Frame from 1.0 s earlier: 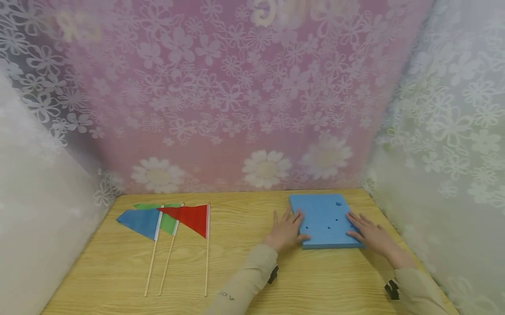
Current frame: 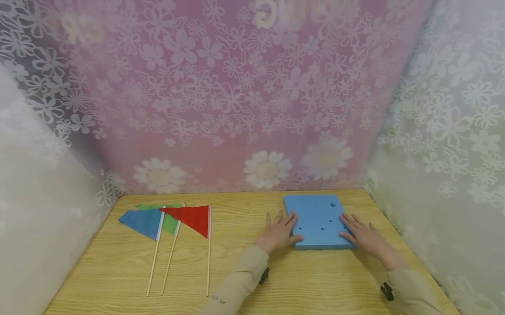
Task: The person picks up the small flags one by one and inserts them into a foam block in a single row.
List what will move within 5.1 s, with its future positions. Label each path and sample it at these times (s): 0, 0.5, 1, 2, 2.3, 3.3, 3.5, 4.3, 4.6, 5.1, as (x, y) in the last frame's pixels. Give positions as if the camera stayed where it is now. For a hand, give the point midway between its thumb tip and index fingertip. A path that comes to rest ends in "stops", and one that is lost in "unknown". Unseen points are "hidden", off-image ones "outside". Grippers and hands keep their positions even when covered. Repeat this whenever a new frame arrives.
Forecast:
blue foam block: (319, 221) (311, 222) (305, 223) (290, 225) (284, 225) (266, 227) (262, 228) (251, 234) stops
right hand: (344, 226) (337, 226) (331, 228) (315, 230) (309, 230) (291, 232) (287, 233) (277, 240) (277, 242) (280, 237)

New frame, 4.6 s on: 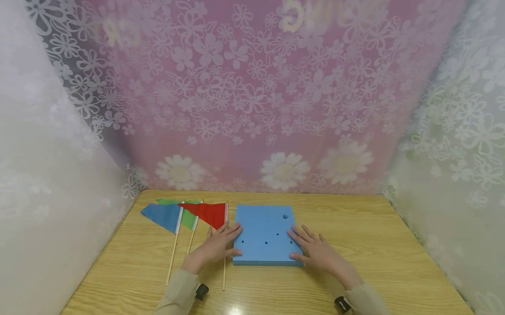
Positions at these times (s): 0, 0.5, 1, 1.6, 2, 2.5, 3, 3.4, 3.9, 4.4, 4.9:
red flag on a stick: (216, 217) (216, 217) (216, 217) (217, 218) (220, 214) (214, 194) (220, 185) (232, 187) (246, 193) (250, 195) (262, 200)
left hand: (248, 240) (248, 238) (235, 226) (232, 241) (229, 238) (231, 221) (237, 211) (240, 212) (249, 216) (253, 220) (266, 227)

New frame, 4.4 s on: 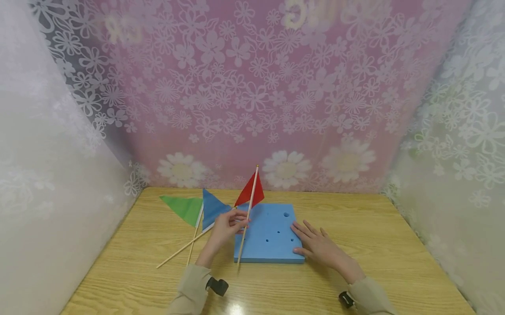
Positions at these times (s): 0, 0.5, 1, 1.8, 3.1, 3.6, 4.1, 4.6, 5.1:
red flag on a stick: (252, 193) (264, 198) (280, 206) (289, 188) (282, 173) (290, 181) stops
left hand: (254, 218) (267, 225) (276, 228) (289, 214) (299, 200) (301, 206) (301, 205) (302, 207) (280, 202)

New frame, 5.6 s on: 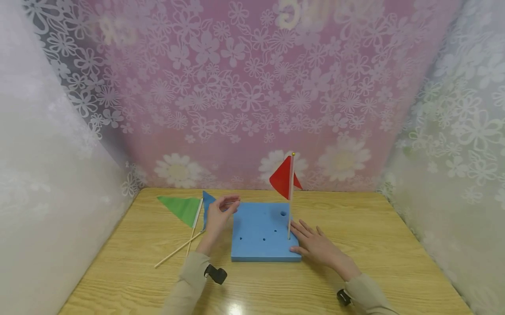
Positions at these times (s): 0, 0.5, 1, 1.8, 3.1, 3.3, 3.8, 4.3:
blue flag on a stick: (208, 205) (208, 205) (208, 205) (206, 209) (219, 171) (227, 166) (245, 169) (255, 177)
left hand: (244, 199) (215, 202) (201, 227) (200, 235) (230, 199) (239, 195) (262, 196) (269, 204)

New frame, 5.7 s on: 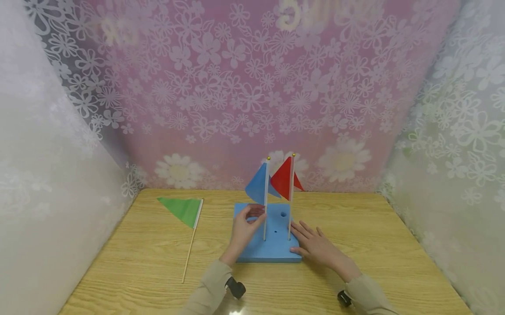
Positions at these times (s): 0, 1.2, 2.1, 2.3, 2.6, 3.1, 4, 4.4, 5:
green flag on a stick: (189, 212) (189, 212) (188, 210) (192, 206) (192, 199) (209, 180) (231, 171) (233, 176) (234, 179)
left hand: (270, 210) (199, 223) (198, 234) (200, 230) (203, 222) (221, 205) (244, 199) (245, 203) (247, 206)

